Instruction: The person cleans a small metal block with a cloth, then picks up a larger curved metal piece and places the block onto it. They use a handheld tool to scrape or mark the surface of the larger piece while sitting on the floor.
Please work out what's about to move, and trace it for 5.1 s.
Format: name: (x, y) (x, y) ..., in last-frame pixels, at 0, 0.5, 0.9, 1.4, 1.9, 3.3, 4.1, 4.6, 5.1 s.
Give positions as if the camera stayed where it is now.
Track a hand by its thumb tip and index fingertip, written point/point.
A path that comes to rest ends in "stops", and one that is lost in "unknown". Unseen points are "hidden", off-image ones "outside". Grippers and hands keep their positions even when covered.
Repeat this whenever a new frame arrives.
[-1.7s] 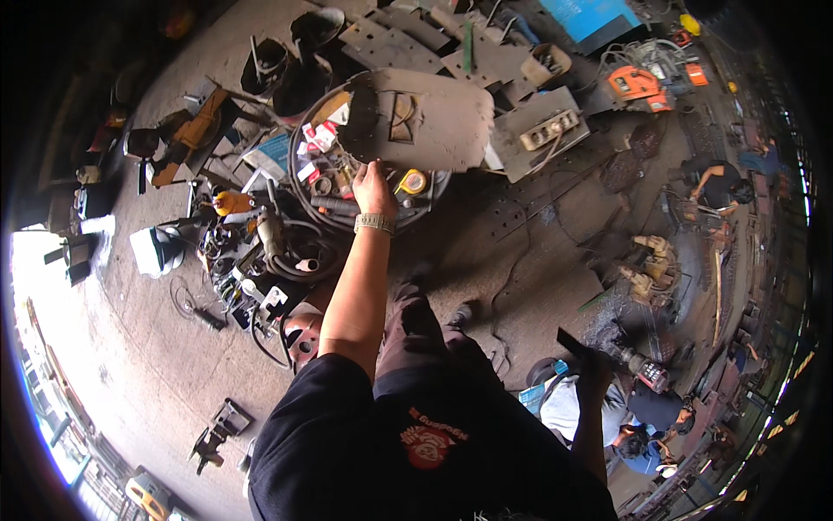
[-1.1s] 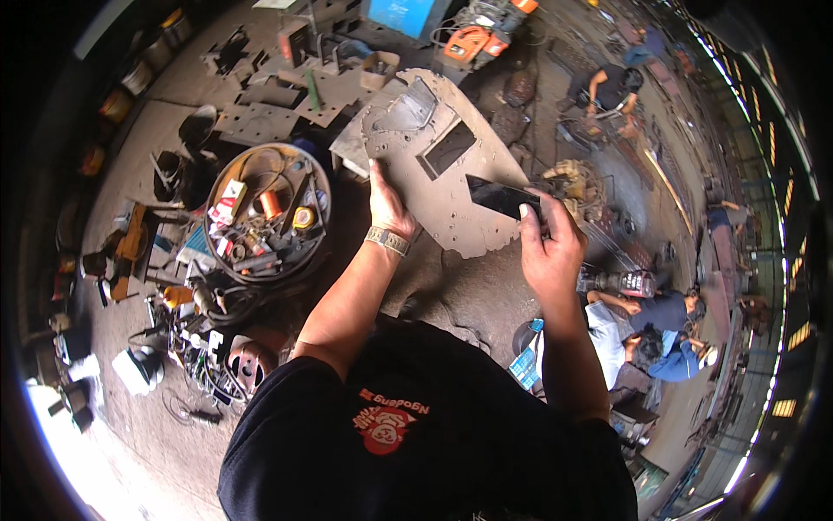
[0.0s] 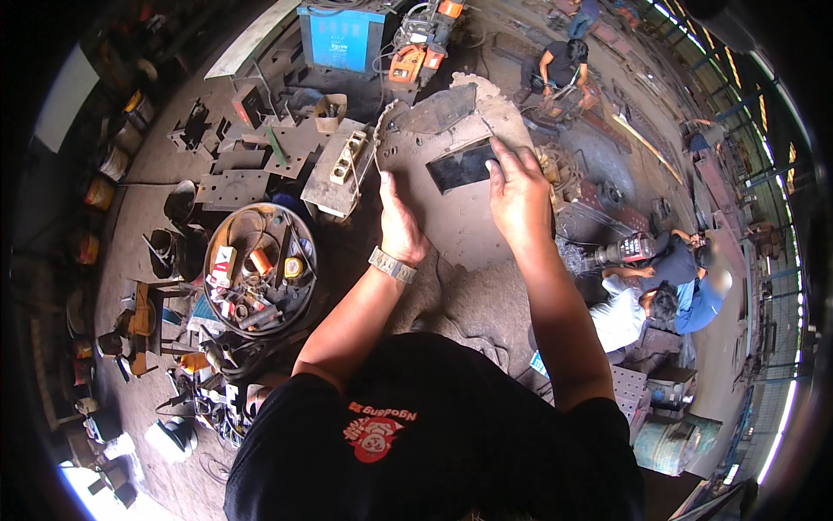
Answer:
worn curved brown welding face shield: (456, 176) (463, 175) (462, 178) (466, 182) (468, 185) (469, 185) (469, 172) (470, 169) (474, 182)
left hand: (381, 168)/(418, 156) (386, 172)/(416, 162) (386, 176)/(416, 166) (386, 175)/(425, 168) (427, 185)/(428, 182) (419, 178)/(430, 176) (432, 181)/(434, 171) (437, 185)/(436, 164) (437, 170)/(447, 159)
right hand: (492, 163)/(496, 139) (491, 163)/(499, 146) (485, 174)/(488, 155) (505, 180)/(534, 143) (505, 176)/(532, 151) (514, 168)/(529, 147) (464, 191)/(475, 162) (455, 192)/(466, 155) (489, 183)/(477, 159)

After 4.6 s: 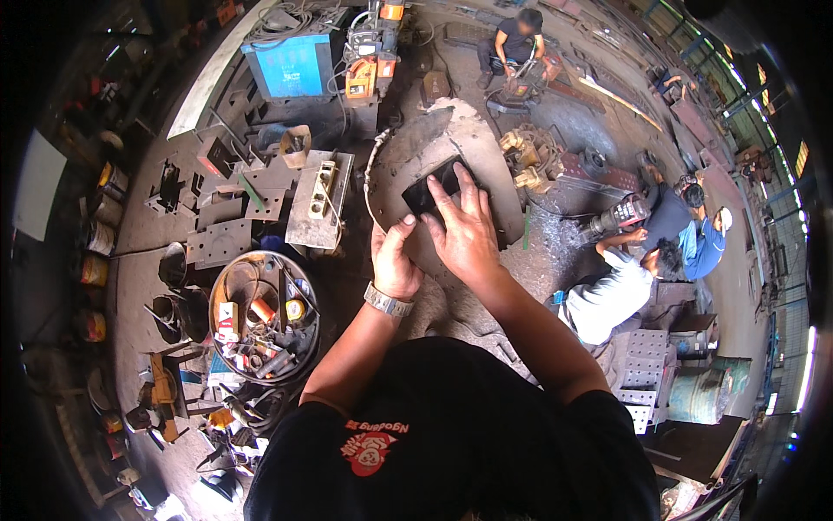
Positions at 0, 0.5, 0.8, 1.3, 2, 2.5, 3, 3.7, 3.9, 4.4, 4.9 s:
worn curved brown welding face shield: (440, 193) (448, 205) (448, 205) (453, 208) (458, 207) (457, 206) (449, 202) (442, 195) (444, 193) (446, 188) (434, 189)
small dark rectangular glass plate: (435, 186) (442, 193) (443, 193) (449, 172) (458, 191) (446, 193) (441, 192) (437, 187) (439, 185) (443, 177) (430, 178)
left hand: (409, 218)/(404, 194) (406, 203)/(415, 186) (404, 196)/(415, 183) (395, 184)/(415, 189) (406, 180)/(419, 179) (406, 184)/(420, 177) (391, 186)/(418, 178) (375, 190)/(402, 176) (377, 189)/(408, 177) (375, 196)/(400, 184) (369, 198)/(397, 183)
right hand: (431, 217)/(433, 178) (464, 201)/(446, 178) (461, 198)/(454, 177) (466, 158)/(460, 153) (463, 176)/(454, 172) (458, 177)/(455, 175) (442, 214)/(432, 186) (455, 190)/(438, 172) (455, 189)/(438, 173) (440, 232)/(433, 195) (475, 215)/(479, 185)

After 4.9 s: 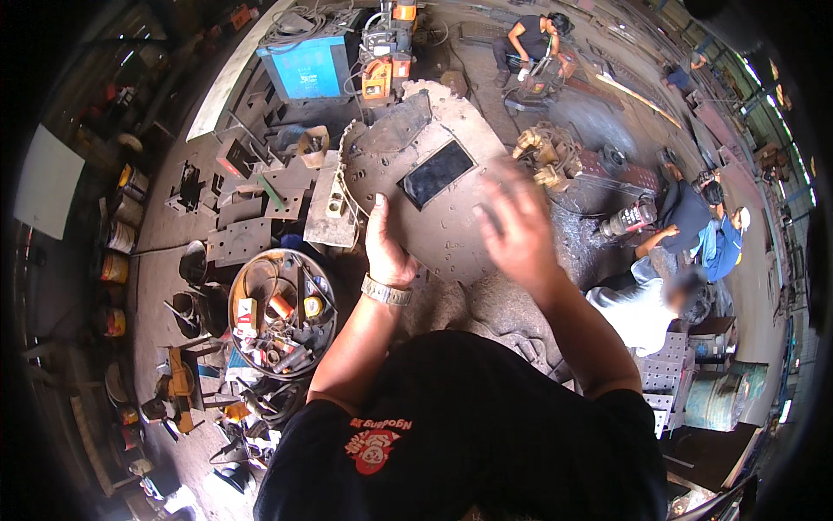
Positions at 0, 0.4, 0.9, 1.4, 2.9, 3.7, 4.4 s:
worn curved brown welding face shield: (440, 185) (439, 188) (418, 195) (398, 193) (384, 160) (388, 179) (365, 200)
small dark rectangular glass plate: (436, 175) (437, 177) (421, 183) (411, 185) (399, 160) (404, 176) (377, 189)
left hand: (376, 194)/(404, 180) (374, 192)/(388, 182) (464, 223)/(434, 190) (475, 208)/(445, 187) (424, 217)/(418, 189) (428, 241)/(420, 201) (394, 273)/(373, 219)
right hand: (480, 210)/(483, 180) (506, 213)/(502, 208) (479, 224)/(478, 217) (467, 246)/(465, 218) (445, 234)/(437, 189) (429, 237)/(420, 206) (412, 266)/(394, 245)

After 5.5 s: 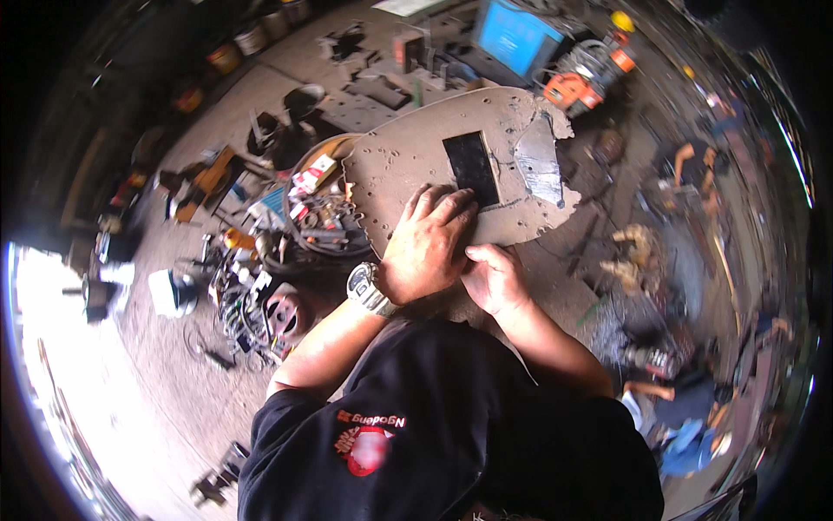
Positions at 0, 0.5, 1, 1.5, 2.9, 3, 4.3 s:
worn curved brown welding face shield: (456, 172) (341, 298) (255, 428) (225, 478) (134, 445) (132, 442) (133, 390)
small dark rectangular glass plate: (471, 169) (352, 288) (257, 423) (228, 475) (135, 443) (133, 440) (134, 396)
left hand: (460, 251)/(474, 206) (388, 348)/(376, 314) (305, 441)/(279, 426) (261, 489)/(244, 475) (151, 457)/(141, 447) (149, 455)/(139, 445) (125, 396)/(132, 397)
right hand: (474, 247)/(462, 218) (397, 340)/(375, 322) (297, 443)/(285, 433) (249, 487)/(245, 483) (148, 452)/(147, 452) (146, 449)/(145, 450) (127, 402)/(128, 397)

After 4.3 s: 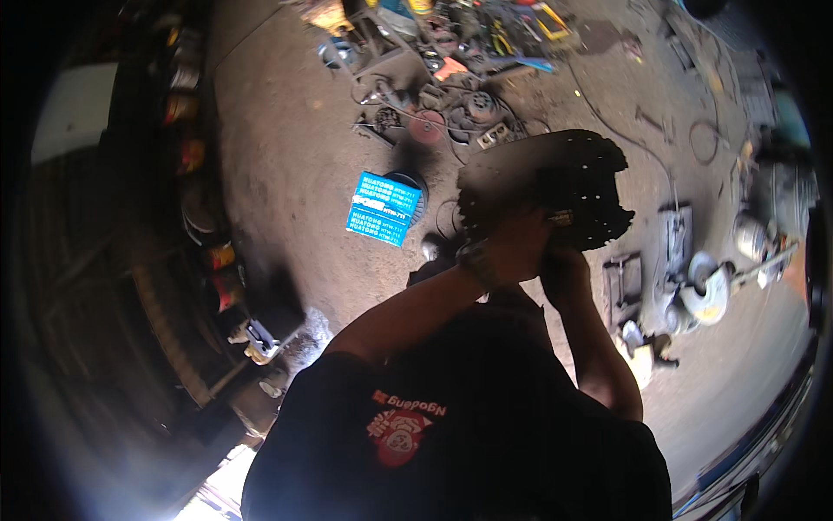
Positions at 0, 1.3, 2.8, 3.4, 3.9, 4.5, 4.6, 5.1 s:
worn curved brown welding face shield: (544, 190) (508, 205) (552, 220) (540, 211) (516, 213) (514, 207) (516, 205) (523, 202)
small dark rectangular glass plate: (557, 195) (509, 215) (556, 227) (546, 222) (525, 222) stops
left hand: (537, 259)/(552, 223) (486, 220)/(493, 217) (528, 215)/(542, 225) (524, 166)/(538, 147) (522, 164)/(529, 197) (522, 152)/(532, 184) (525, 153)/(533, 186) (529, 152)/(537, 180)
right hand: (557, 248)/(548, 237) (430, 256)/(449, 250) (542, 253)/(548, 252) (541, 259)/(546, 259) (551, 258)/(548, 252) (531, 263)/(536, 255) (529, 262)/(534, 255) (525, 250)/(540, 248)

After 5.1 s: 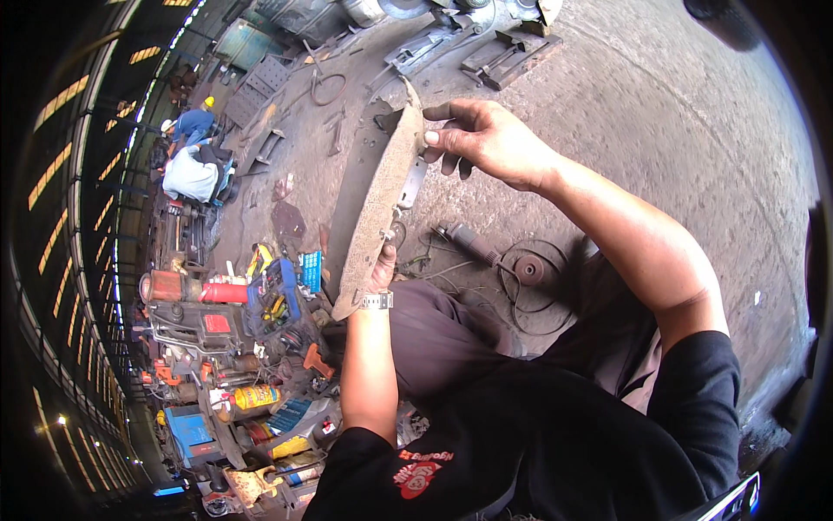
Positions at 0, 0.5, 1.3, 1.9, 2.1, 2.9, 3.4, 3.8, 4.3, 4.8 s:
worn curved brown welding face shield: (380, 202) (428, 192) (431, 192) (429, 188) (423, 186) (413, 190) (408, 192) (469, 142) (497, 176) (539, 210)
small dark rectangular glass plate: (406, 183) (406, 174) (415, 185) (410, 184) (403, 185) (400, 191) (395, 195) (456, 147) (486, 177) (538, 205)
left hand: (324, 232)/(357, 203) (389, 281)/(395, 224) (496, 300)/(421, 222) (487, 285)/(416, 228) (480, 270)/(412, 223) (504, 258)/(419, 232) (492, 261)/(403, 226) (376, 289)/(332, 279) (326, 347)/(311, 343) (328, 349)/(312, 347)
right hand: (428, 140)/(424, 126) (460, 132)/(442, 121) (493, 138)/(475, 139) (483, 119)/(471, 128) (496, 73)/(479, 99) (487, 121)/(481, 125) (470, 127)/(465, 132) (510, 116)/(502, 121) (534, 158)/(527, 162) (569, 200)/(569, 204)

